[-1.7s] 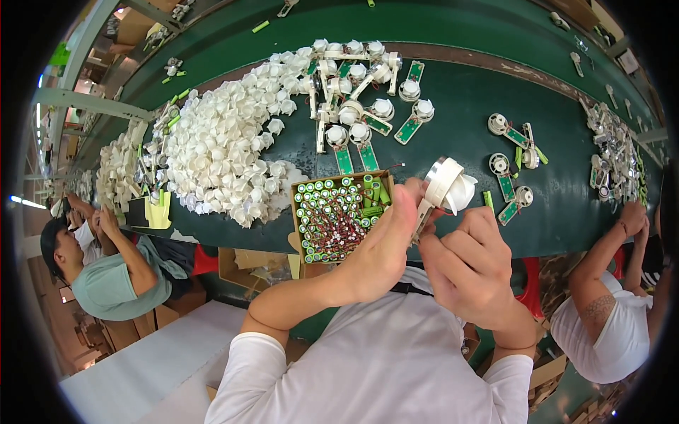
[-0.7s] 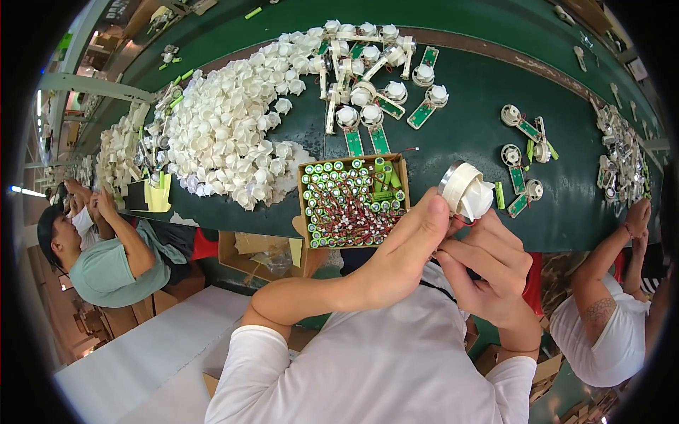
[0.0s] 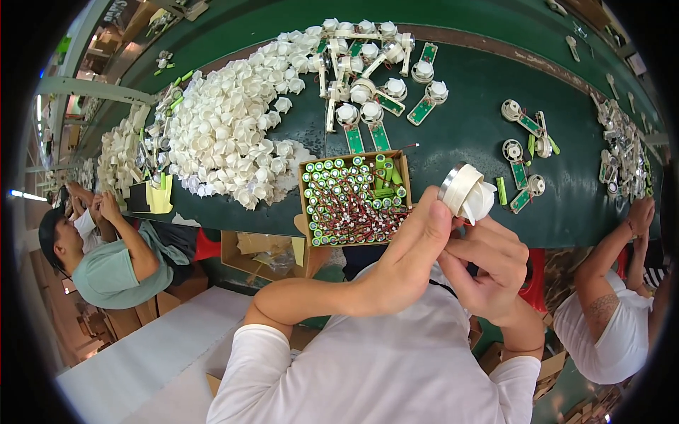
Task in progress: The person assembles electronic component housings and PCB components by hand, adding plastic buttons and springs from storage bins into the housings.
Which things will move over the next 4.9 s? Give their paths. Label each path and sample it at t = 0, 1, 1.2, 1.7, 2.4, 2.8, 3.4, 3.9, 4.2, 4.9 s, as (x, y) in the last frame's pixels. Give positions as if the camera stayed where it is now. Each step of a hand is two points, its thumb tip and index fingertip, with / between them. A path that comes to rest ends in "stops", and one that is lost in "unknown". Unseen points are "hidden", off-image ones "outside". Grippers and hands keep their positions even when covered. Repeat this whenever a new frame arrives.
white mini fan housing with green circuit board: (464, 197) (495, 29) (493, 6) outside stops
white mini fan housing with green circuit board: (375, 122) (375, 122) (375, 122) (375, 122) (391, 126) (454, 114) (507, 151) (482, 156) (479, 159) (459, 175)
green battery with wire lead: hidden (499, 103) (470, 2) outside stops
green battery with wire lead: hidden hidden hidden hidden hidden (502, 216) (500, 233) (483, 239) (482, 237) (480, 233)
left hand: (434, 196)/(465, 215) (480, 27)/(494, 53) outside (387, 85)/(384, 76) (356, 126)/(373, 110) (388, 115)/(394, 72) (435, 132)/(455, 89) (436, 149)/(454, 92) (440, 155)/(457, 92) (436, 177)/(455, 116)
right hand: (443, 255)/(443, 248) (504, 145)/(533, 118) (472, 154)/(478, 130) (409, 150)/(405, 143) (446, 195)/(445, 194) (458, 198)/(459, 196) (443, 209)/(448, 207) (435, 219)/(441, 218) (434, 220)/(441, 223) (426, 228)/(433, 233)

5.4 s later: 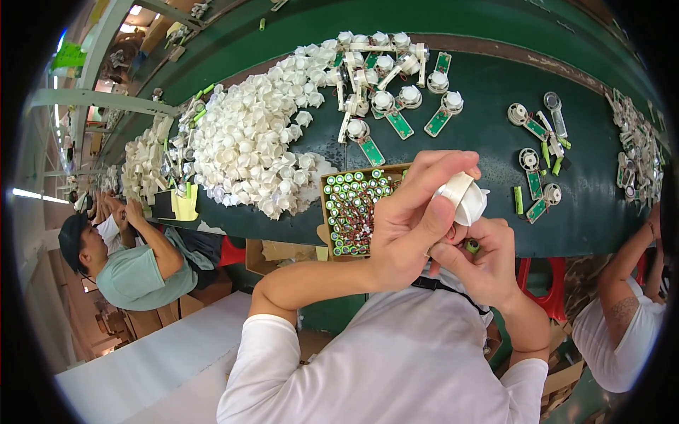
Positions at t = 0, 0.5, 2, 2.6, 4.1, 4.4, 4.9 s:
white mini fan housing with green circuit board: (459, 205) outside outside stops
white mini fan housing with green circuit board: (364, 140) (364, 140) (433, 153) (430, 171) (415, 217) (411, 223) (427, 217)
green battery with wire lead: (471, 246) hidden outside stops
green battery with wire lead: hidden hidden (511, 224) (473, 250) (454, 269) hidden hidden
left hand: (444, 205)/(470, 154) outside (412, 171)/(419, 109) (373, 136)/(427, 95) (384, 190)/(434, 134) (385, 192)/(443, 147) (411, 184)/(456, 139)
right hand: (434, 246)/(441, 250) (482, 173)/(502, 145) (473, 201)/(473, 199) (434, 224)/(442, 224) (427, 249)/(439, 253) (428, 254)/(441, 259) (433, 242)/(445, 242)

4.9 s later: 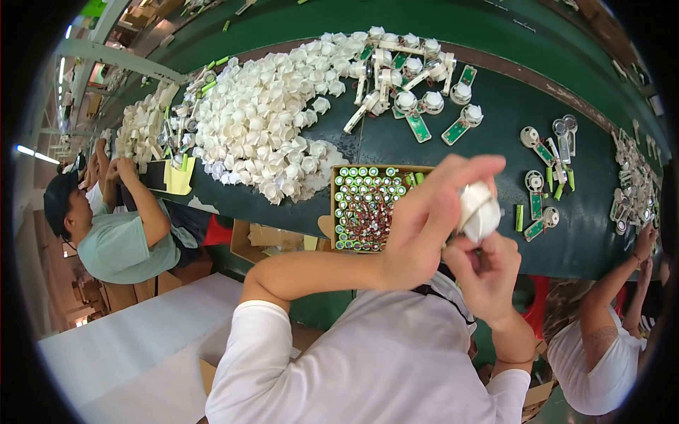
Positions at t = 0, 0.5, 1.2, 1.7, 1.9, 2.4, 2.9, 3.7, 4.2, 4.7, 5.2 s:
white mini fan housing with green circuit board: (476, 215) outside outside stops
white mini fan housing with green circuit board: (360, 111) (360, 111) (384, 112) (426, 131) (471, 151) (380, 148) (339, 161) (429, 182) (374, 174) (371, 198) (416, 193)
green battery with wire lead: hidden hidden hidden hidden hidden hidden hidden (442, 218) (430, 208) (420, 220) (424, 220)
left hand: (450, 184)/(487, 148) outside (355, 96)/(348, 97) (348, 92)/(372, 88) (370, 102)/(393, 94) (373, 121)/(367, 108) (381, 165)/(370, 144) (431, 203)/(432, 196) (405, 182)/(403, 176) (417, 197)/(411, 193) (439, 190)/(445, 175)
right hand: (445, 244)/(456, 245) (486, 197)/(497, 177) (445, 235)/(437, 217) (444, 223)/(444, 215) (451, 210)/(451, 196) (408, 175)/(409, 170) (456, 174)/(458, 152) (455, 210)/(453, 180) (454, 211)/(456, 187) (417, 195)/(417, 166) (456, 202)/(456, 194)

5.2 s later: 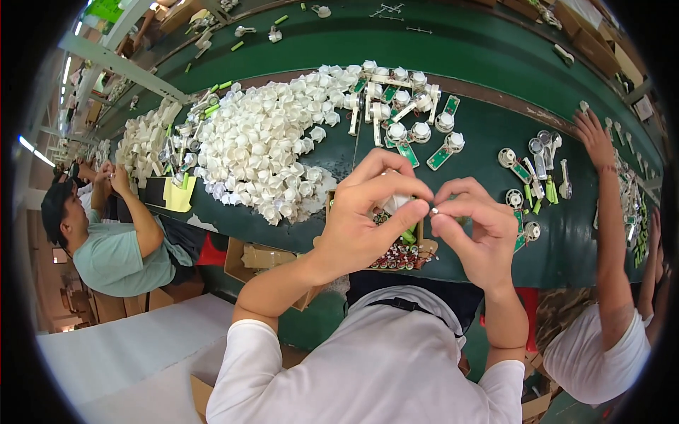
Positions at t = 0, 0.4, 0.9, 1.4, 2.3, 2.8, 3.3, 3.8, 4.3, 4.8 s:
white mini fan housing with green circuit board: (397, 206) (417, 214) (394, 194) (387, 193) (379, 199) (371, 209) (386, 222) (403, 214) (349, 55) outside
green battery with wire lead: (408, 235) (424, 253) (441, 272) (430, 274) (429, 272) hidden hidden hidden (323, 12) hidden
left hand: (420, 209)/(425, 195) (436, 221)/(437, 215) (374, 180)/(398, 138) (369, 202)/(393, 144) (370, 218)/(398, 168) (376, 234)/(405, 192) (393, 254)/(418, 208) (396, 230)/(422, 192) outside (356, 113)/(349, 98)
right hand: (436, 219)/(436, 212) (447, 223)/(450, 217) (416, 244)/(412, 247) (397, 248)/(404, 254) (397, 258)/(400, 256) (398, 268)/(402, 267) (404, 274)/(406, 273) (403, 274)/(404, 267) (436, 219)/(437, 201) (402, 195)/(402, 191)

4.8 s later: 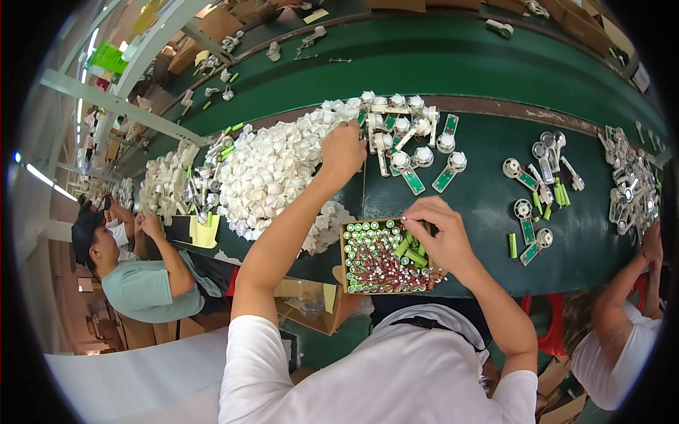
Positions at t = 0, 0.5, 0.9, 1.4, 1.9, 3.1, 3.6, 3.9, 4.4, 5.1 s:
white mini fan housing with green circuit board: (358, 138) (343, 158) (362, 196) (345, 206) (350, 207) (378, 212) (395, 192) (356, 56) (314, 40) (314, 40)
green battery with wire lead: hidden (440, 227) (444, 236) (449, 248) hidden hidden (457, 234) (409, 159) (315, 54) (315, 54)
left hand: (363, 144)/(355, 130) (338, 141)/(358, 125) (352, 155)/(393, 139) (363, 174)/(392, 139) (377, 186)/(401, 145) (380, 203)/(407, 165) (390, 156)/(413, 138) (337, 16)/(337, 17) (382, 128)/(368, 116) (357, 114)/(354, 95)
right hand: (410, 221)/(410, 217) (406, 219)/(404, 216) (406, 229)/(409, 231) (409, 236)/(411, 239) (417, 241)/(413, 237) (417, 253)/(415, 252) (429, 221)/(434, 208) (451, 201)/(457, 177) (421, 235)/(422, 232) (419, 198)/(417, 201)

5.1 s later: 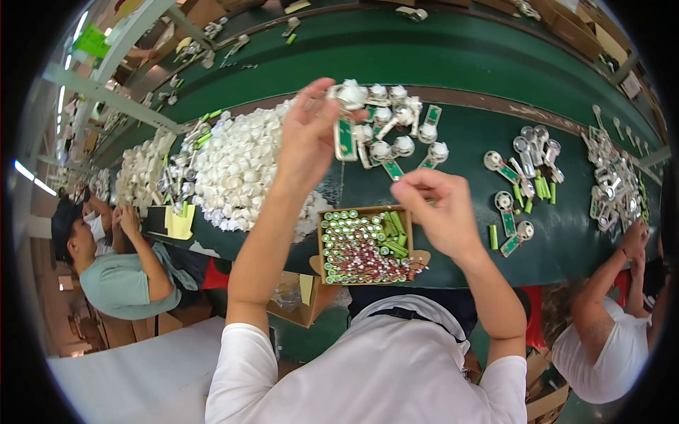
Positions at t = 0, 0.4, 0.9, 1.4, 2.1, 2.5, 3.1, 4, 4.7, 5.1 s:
white mini fan housing with green circuit board: (347, 116) (368, 168) (371, 179) (382, 190) (381, 182) (304, 49) (272, 60) stops
white mini fan housing with green circuit board: (331, 103) (331, 103) (331, 103) (331, 103) (331, 103) (331, 103) (340, 103) (333, 173) (364, 183) (377, 184)
green battery with wire lead: hidden (439, 230) (439, 241) (431, 254) (434, 223) (311, 47) (303, 51) stops
green battery with wire lead: hidden hidden hidden hidden hidden hidden (406, 230) (426, 217) hidden hidden
left hand: (334, 100)/(332, 81) (374, 154)/(383, 112) (382, 174)/(389, 120) (393, 199)/(391, 137) (393, 170)/(391, 130) (308, 22)/(303, 19) (343, 101)/(339, 82) (369, 123)/(398, 105) (389, 159)/(409, 122) (398, 169)/(415, 130)
right hand: (397, 187)/(395, 190) (402, 217)/(401, 212) (397, 229)/(399, 227) (391, 239)/(397, 242) (399, 222)/(401, 208) (399, 213)/(399, 203) (402, 206)/(395, 199) (392, 203)/(397, 198) (391, 222)/(394, 219) (392, 231)/(392, 227)

